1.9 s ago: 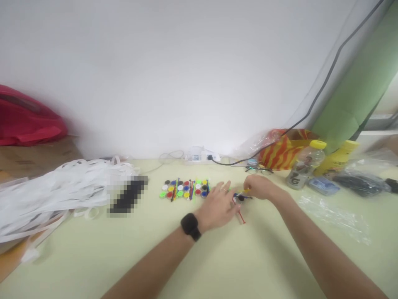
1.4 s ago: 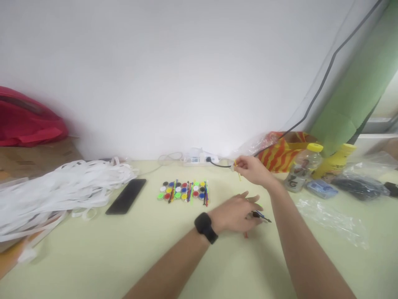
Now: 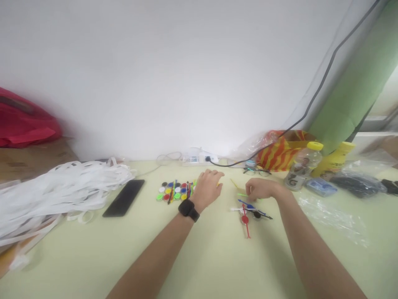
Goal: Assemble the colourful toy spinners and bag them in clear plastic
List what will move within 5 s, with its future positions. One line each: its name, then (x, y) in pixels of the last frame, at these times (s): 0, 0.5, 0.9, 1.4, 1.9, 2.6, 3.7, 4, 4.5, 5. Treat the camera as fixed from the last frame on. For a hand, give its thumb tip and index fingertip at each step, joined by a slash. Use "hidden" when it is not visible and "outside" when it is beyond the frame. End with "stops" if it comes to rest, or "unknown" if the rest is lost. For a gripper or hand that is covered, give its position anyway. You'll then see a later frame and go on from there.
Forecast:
green spinner disc: (250, 198) (234, 176) (233, 188) (228, 188) hidden hidden hidden hidden hidden hidden
green spinner stick: (244, 195) (236, 174) (241, 180) hidden hidden hidden (249, 196) stops
blue spinner disc: (250, 207) (250, 207) (250, 207) (250, 205) (242, 178) (229, 187) hidden hidden hidden hidden
blue spinner stick: (246, 204) (246, 204) (246, 204) (246, 202) (243, 180) (235, 178) (239, 189) stops
white spinner disc: (243, 210) (243, 210) (243, 210) (243, 210) (243, 210) (243, 210) (235, 179) (228, 185) (228, 188) (228, 192)
white spinner stick: (239, 209) (239, 209) (239, 209) (239, 209) (239, 209) (239, 209) (235, 176) (235, 176) hidden hidden
red spinner disc: (245, 219) (245, 219) (245, 219) (245, 219) (245, 219) (245, 219) (245, 219) (245, 219) (245, 219) (234, 185)
red spinner stick: (246, 224) (246, 224) (246, 224) (246, 224) (246, 224) (246, 224) (246, 224) (246, 224) (246, 224) (235, 184)
left hand: (221, 184)/(225, 178) (236, 181)/(237, 176) (236, 192)/(235, 190) (228, 192)/(227, 193) (231, 181)/(233, 175) (231, 192)/(229, 192) (235, 188)/(236, 186) (231, 191)/(234, 190) (231, 196)/(232, 198) (229, 185)/(231, 183)
right hand: (249, 201)/(250, 197) (233, 181)/(232, 180) (242, 183)/(241, 182) (252, 210)/(252, 208) (242, 180)/(242, 179) (234, 180)/(231, 181) (235, 185)/(236, 184) (235, 184)/(233, 184) (247, 214)/(246, 209) (232, 189)/(232, 188)

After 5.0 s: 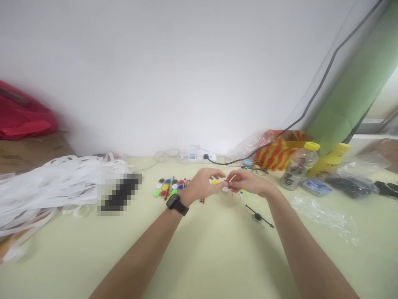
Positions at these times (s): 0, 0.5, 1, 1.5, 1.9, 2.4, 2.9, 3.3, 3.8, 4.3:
red spinner disc: (229, 183) (226, 181) (221, 202) (217, 196) (217, 196) (217, 196) (217, 196) (217, 196) (217, 196) hidden
red spinner stick: (231, 182) (226, 184) (240, 189) hidden hidden hidden hidden hidden hidden hidden
black spinner disc: (257, 217) (257, 217) (257, 217) (239, 193) (229, 179) (230, 204) (225, 198) (223, 195) (223, 195) hidden
black spinner stick: (259, 217) (259, 217) (259, 217) (241, 197) (232, 184) (234, 192) (235, 193) (227, 195) (225, 195) hidden
pile of colourful spinner parts: (173, 187) (173, 187) (173, 187) (173, 187) (173, 187) (173, 187) (173, 187) (175, 186) (175, 186) (185, 188)
left hand: (225, 183)/(227, 181) (226, 186)/(229, 186) (221, 208)/(223, 207) (231, 191)/(229, 186) (231, 187)/(231, 185) (232, 209)/(234, 208) (230, 199)/(231, 184) (221, 191)/(220, 176) (210, 193)/(216, 191) (172, 184)/(173, 170)
right hand: (228, 187)/(228, 186) (228, 185)/(228, 182) (241, 193)/(245, 191) (241, 196)/(239, 195) (232, 184)/(231, 182) (231, 186)/(230, 181) (233, 188)/(234, 187) (230, 190)/(228, 185) (225, 191)/(223, 186) (198, 184)/(198, 177)

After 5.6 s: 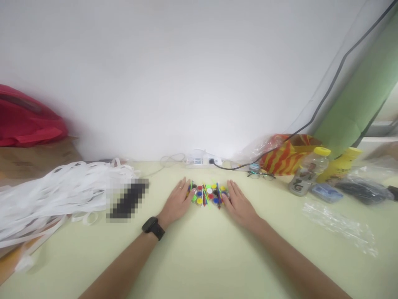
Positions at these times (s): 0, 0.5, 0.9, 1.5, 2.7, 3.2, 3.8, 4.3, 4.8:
left hand: (194, 191)/(191, 181) (195, 192)/(195, 181) (203, 206)/(208, 187) (199, 199)/(199, 183) (175, 189)/(175, 187) (176, 189)/(176, 187) (173, 189)/(174, 188) (178, 194)/(178, 192) (181, 198)/(181, 200)
right hand: (222, 195)/(227, 182) (217, 203)/(217, 185) (215, 205)/(218, 184) (215, 200)/(222, 181) unknown

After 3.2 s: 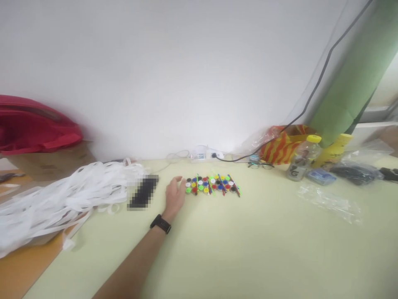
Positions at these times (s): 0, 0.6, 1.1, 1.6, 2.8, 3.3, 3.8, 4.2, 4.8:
green spinner disc: (188, 190) (188, 190) (188, 190) (187, 191) (216, 225) (216, 225) (216, 225) (216, 220) (218, 218)
green spinner stick: hidden hidden hidden hidden hidden hidden (197, 178) (203, 194) (210, 218)
left hand: (183, 181)/(183, 180) (181, 181)/(182, 181) (186, 185)/(185, 184) (188, 188)/(189, 190) (195, 182)/(196, 183) (196, 182)/(198, 184) (199, 172)/(199, 174) (204, 188)/(203, 190) (216, 219)/(218, 218)

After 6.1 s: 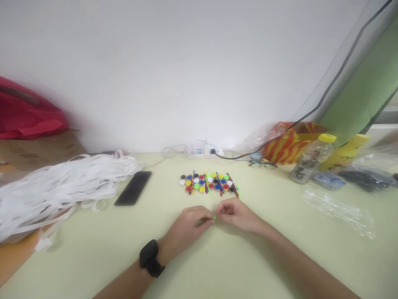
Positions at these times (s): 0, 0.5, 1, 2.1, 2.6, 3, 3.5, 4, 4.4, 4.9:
left hand: (212, 221)/(215, 224) (214, 228)/(213, 226) (191, 193)/(193, 193) (187, 192)/(190, 189) (187, 192)/(187, 190) (180, 189)/(184, 185) (192, 195)/(197, 189) (193, 192)/(196, 192) (194, 191)/(195, 191) (189, 187)/(191, 188)
right hand: (217, 219)/(218, 221) (218, 219)/(218, 221) (219, 200)/(220, 210) (239, 182)/(243, 194) (238, 183)/(241, 194) (238, 183)/(241, 194) (237, 183)/(240, 194) stops

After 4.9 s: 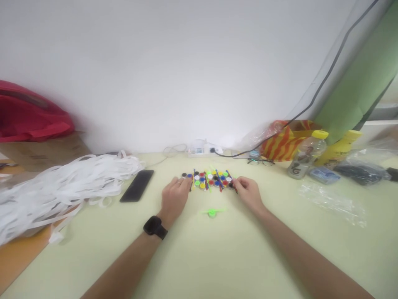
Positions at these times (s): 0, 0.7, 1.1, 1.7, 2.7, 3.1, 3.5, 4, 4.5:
red spinner stick: (190, 184) (212, 193) (211, 198) (209, 207) (207, 203) (202, 203) (206, 204) (210, 208) (212, 208)
red spinner disc: hidden hidden hidden (201, 196) (207, 201) (207, 201) (208, 203) (211, 208) (211, 208)
left hand: (190, 183)/(192, 184) (201, 198)/(205, 198) (199, 200)/(201, 196) (206, 197)/(205, 195) (215, 206)/(216, 203) (213, 205)/(214, 204) (214, 206)/(213, 206) (215, 212)/(217, 209) (215, 213)/(213, 213)
right hand: (233, 178)/(236, 190) (228, 183)/(219, 186) (220, 191)/(214, 197) (224, 209)/(213, 202) (218, 204)/(213, 205) (218, 206)/(213, 205) (215, 205)/(214, 205) (219, 205)/(217, 207) (216, 212)/(216, 212)

